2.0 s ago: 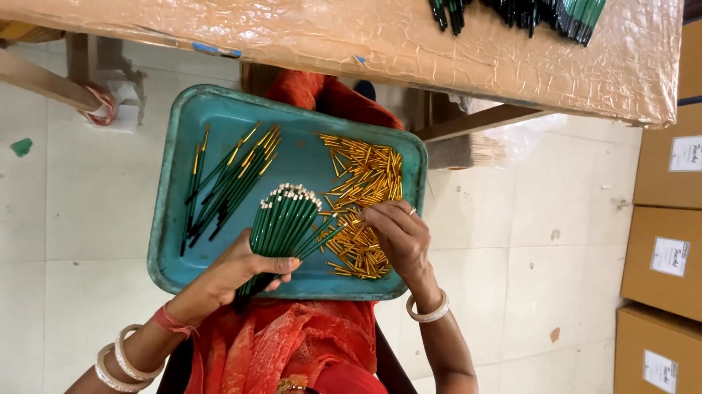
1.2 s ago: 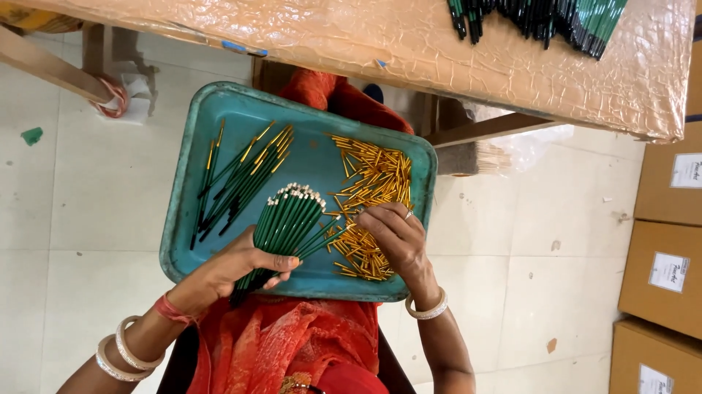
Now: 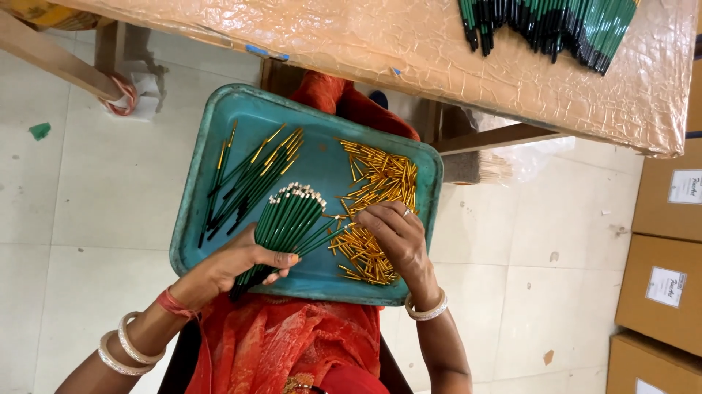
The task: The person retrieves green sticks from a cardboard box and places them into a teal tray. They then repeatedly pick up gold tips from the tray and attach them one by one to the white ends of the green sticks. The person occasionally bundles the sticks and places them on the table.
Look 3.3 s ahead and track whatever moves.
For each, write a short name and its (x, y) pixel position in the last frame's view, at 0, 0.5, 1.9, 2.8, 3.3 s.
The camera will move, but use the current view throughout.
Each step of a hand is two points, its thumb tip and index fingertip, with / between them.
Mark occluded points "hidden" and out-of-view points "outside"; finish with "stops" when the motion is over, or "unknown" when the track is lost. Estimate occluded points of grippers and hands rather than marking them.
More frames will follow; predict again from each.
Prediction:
bundle of green sticks: (283, 230) (289, 225) (269, 227) (283, 219) (298, 224)
left hand: (297, 261)/(292, 257) (292, 255)/(282, 248) (287, 259)/(282, 251) (296, 240)/(300, 232) (313, 248)/(306, 250)
right hand: (363, 226)/(362, 214) (354, 224)/(345, 213) (350, 220)/(340, 210) (350, 221)/(348, 211) (371, 201)/(369, 195)

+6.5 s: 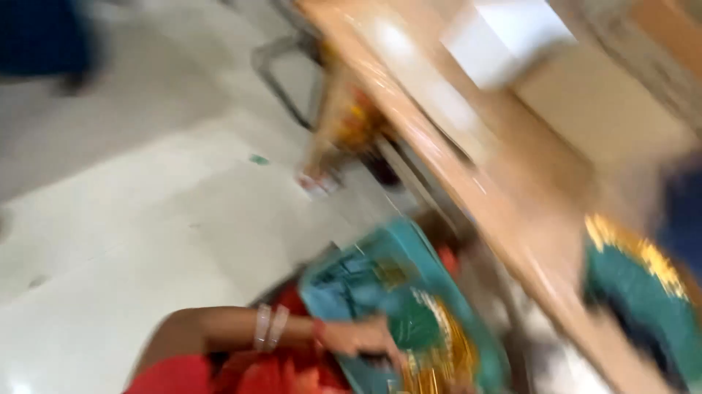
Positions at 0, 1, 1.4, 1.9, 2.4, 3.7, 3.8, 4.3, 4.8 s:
bundle of green sticks: (408, 326) (407, 327) (390, 307) (392, 318) (399, 332) (394, 330) (395, 332) (377, 297) (391, 309)
left hand: (380, 358)/(403, 359) (402, 358)/(395, 353) (375, 312)/(394, 298) (392, 343)/(384, 338) (397, 360)/(388, 354) (389, 361)/(383, 352) (385, 359)/(380, 347) (374, 308)/(372, 294) (391, 341)/(383, 338)
right hand: (462, 385)/(462, 371) (458, 366)/(457, 365) (450, 372)/(456, 363) (439, 383)/(440, 375) (452, 390)/(455, 378) (447, 377)/(446, 365) (442, 373)/(441, 361) (443, 364)/(445, 355) (457, 357)/(458, 354)

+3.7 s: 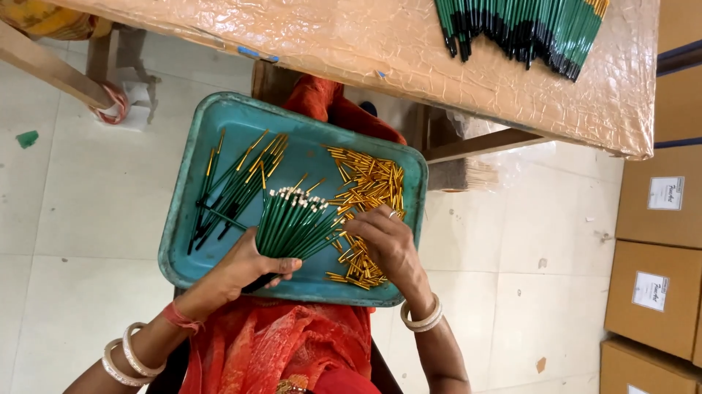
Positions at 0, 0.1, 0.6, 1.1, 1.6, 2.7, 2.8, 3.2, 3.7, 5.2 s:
bundle of green sticks: (285, 232) (290, 230) (241, 219) (256, 225) (262, 228) (268, 235) (253, 225) (249, 217) (257, 220) (262, 222)
green stick: hidden hidden hidden (303, 239) (306, 245) (290, 224) hidden hidden hidden hidden
gold tip: hidden hidden hidden (341, 217) (342, 225) (318, 209) hidden hidden hidden hidden
left hand: (301, 264)/(293, 258) (299, 262)/(288, 254) (248, 232)/(234, 220) (280, 257)/(276, 256) (279, 261)/(277, 260) (254, 255)/(259, 227) (243, 245)/(246, 218) (276, 247)/(271, 244) (282, 253)/(278, 247) (285, 254)/(283, 242)
right hand: (358, 229)/(348, 224) (353, 229)/(343, 223) (349, 220)/(344, 211) (351, 209)/(349, 208) (353, 215)/(349, 214) (336, 210)/(326, 194) (345, 204)/(335, 188) (350, 205)/(342, 199) (345, 214)/(338, 207) (346, 210)/(339, 210)

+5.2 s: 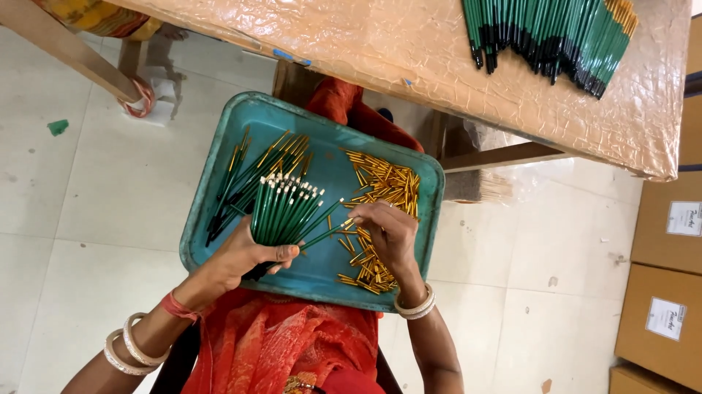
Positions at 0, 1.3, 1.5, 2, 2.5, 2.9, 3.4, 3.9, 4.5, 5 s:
bundle of green sticks: (279, 219) (270, 224) (272, 225) (282, 227) (303, 237) (291, 225) (295, 233) (293, 236) (268, 233) (276, 237)
green stick: hidden (319, 237) (319, 237) (310, 211) (279, 140) stops
gold tip: hidden (358, 212) (357, 215) (337, 202) (321, 148) stops
gold tip: hidden hidden hidden hidden hidden hidden (380, 238) (368, 243) (321, 207) hidden
left hand: (298, 251)/(297, 240) (296, 254)/(289, 254) (296, 255)/(290, 255) (277, 239)/(284, 214) (306, 259)/(311, 252) (308, 249)/(299, 250) (313, 262)/(306, 259) (309, 269)/(302, 266) (271, 250)/(269, 242) (296, 269)/(289, 267)
right hand: (361, 213)/(354, 212) (372, 205)/(366, 202) (371, 207)/(365, 206) (352, 213)/(354, 195) (375, 244)/(368, 231) (372, 247)/(379, 237) (383, 239)/(383, 230) (384, 237)/(378, 233) (371, 224)/(363, 211) (368, 228)/(360, 221)

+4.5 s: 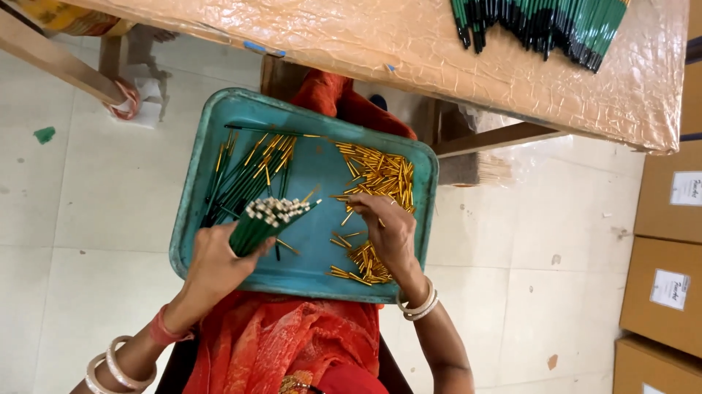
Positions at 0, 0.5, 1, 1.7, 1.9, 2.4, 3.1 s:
bundle of green sticks: (259, 225) (266, 230) (277, 239) (297, 224) (295, 225) (291, 222) (284, 226)
green stick: hidden (309, 238) (303, 224) hidden hidden hidden hidden
gold tip: hidden (342, 218) (326, 216) (331, 144) stops
left hand: (263, 243)/(261, 235) (288, 260)/(283, 259) (263, 259)/(268, 231) (311, 250)/(314, 240) (311, 249)/(309, 246) (310, 245)/(302, 250) (303, 251)/(298, 253)
right hand: (362, 208)/(353, 196) (358, 212)/(349, 206) (346, 216)/(337, 199) (387, 223)/(387, 218) (377, 216)/(381, 212) (386, 219)/(380, 209) (381, 218)/(372, 208)

